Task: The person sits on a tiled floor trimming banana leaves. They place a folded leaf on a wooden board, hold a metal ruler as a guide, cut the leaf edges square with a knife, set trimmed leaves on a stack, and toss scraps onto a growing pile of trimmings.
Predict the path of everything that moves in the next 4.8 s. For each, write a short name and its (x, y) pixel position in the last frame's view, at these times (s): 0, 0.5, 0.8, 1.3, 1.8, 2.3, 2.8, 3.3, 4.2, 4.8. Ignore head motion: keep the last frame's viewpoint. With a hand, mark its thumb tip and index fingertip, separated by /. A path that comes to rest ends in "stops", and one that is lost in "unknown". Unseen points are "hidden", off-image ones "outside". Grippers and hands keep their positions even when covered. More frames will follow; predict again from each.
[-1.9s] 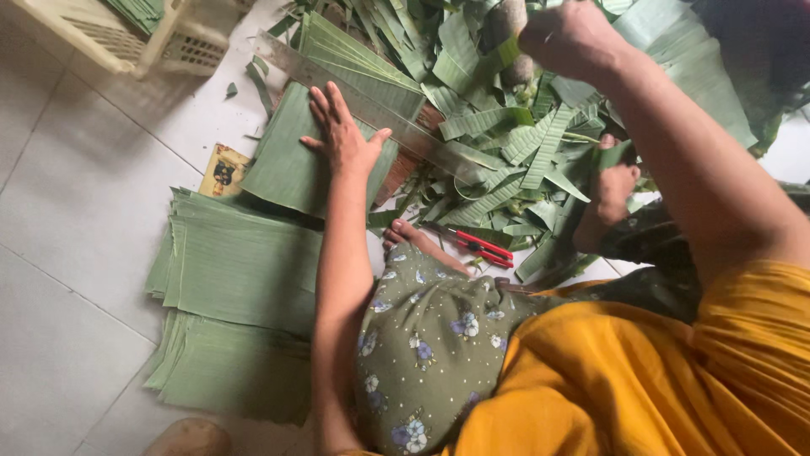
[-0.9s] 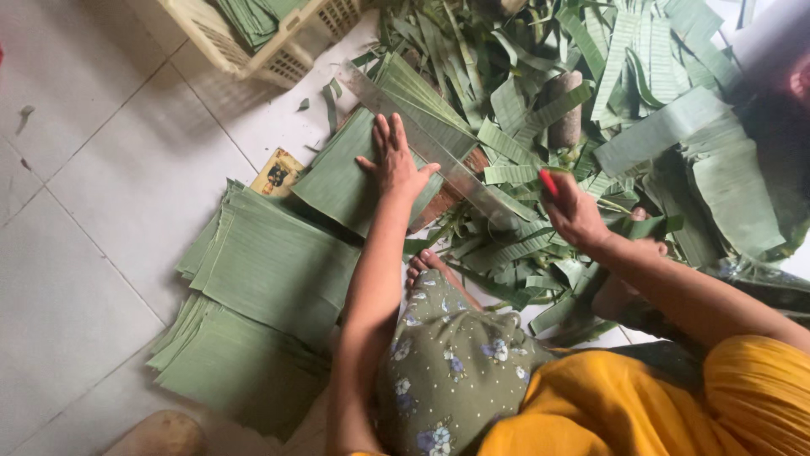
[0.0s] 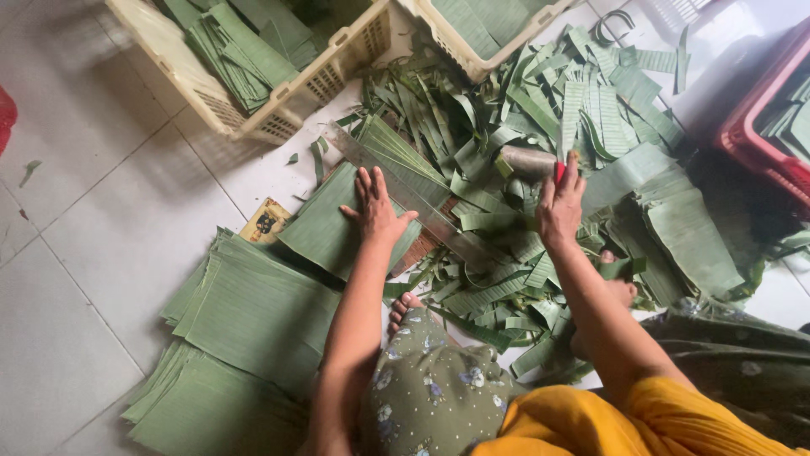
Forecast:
red utility knife: (559, 171) (529, 186) (525, 181) (530, 187) (468, 194) (421, 181) (391, 167) (391, 169) (477, 235) (391, 160)
right hand: (544, 175)/(573, 145) (516, 210)/(532, 177) (512, 198)/(533, 168) (514, 194)/(540, 165) (467, 206)/(472, 184) (423, 194)/(432, 182) (393, 183)/(403, 171) (391, 178)/(403, 171) (478, 247)/(486, 238) (399, 179)/(406, 164)

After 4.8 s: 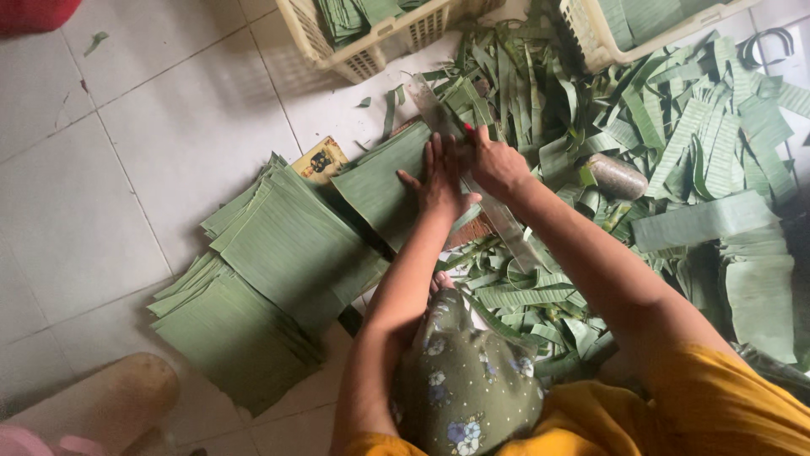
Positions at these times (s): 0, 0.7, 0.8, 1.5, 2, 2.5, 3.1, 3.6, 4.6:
red utility knife: (470, 130) (497, 182) (509, 201) (473, 135) (461, 128) (530, 231) (462, 127) (521, 215) (555, 284)
bunch of narrow banana leaf strips: (468, 109) (468, 109) (468, 109) (468, 109) (468, 109) (468, 109) (468, 109) (468, 109) (475, 132)
right hand: (468, 152)/(479, 137) (488, 198)/(508, 191) (504, 218)/(521, 212) (468, 152)/(487, 146) (451, 135)/(470, 133) (530, 248)/(543, 242) (458, 139)/(474, 132) (520, 231)/(536, 225) (459, 146)/(497, 115)

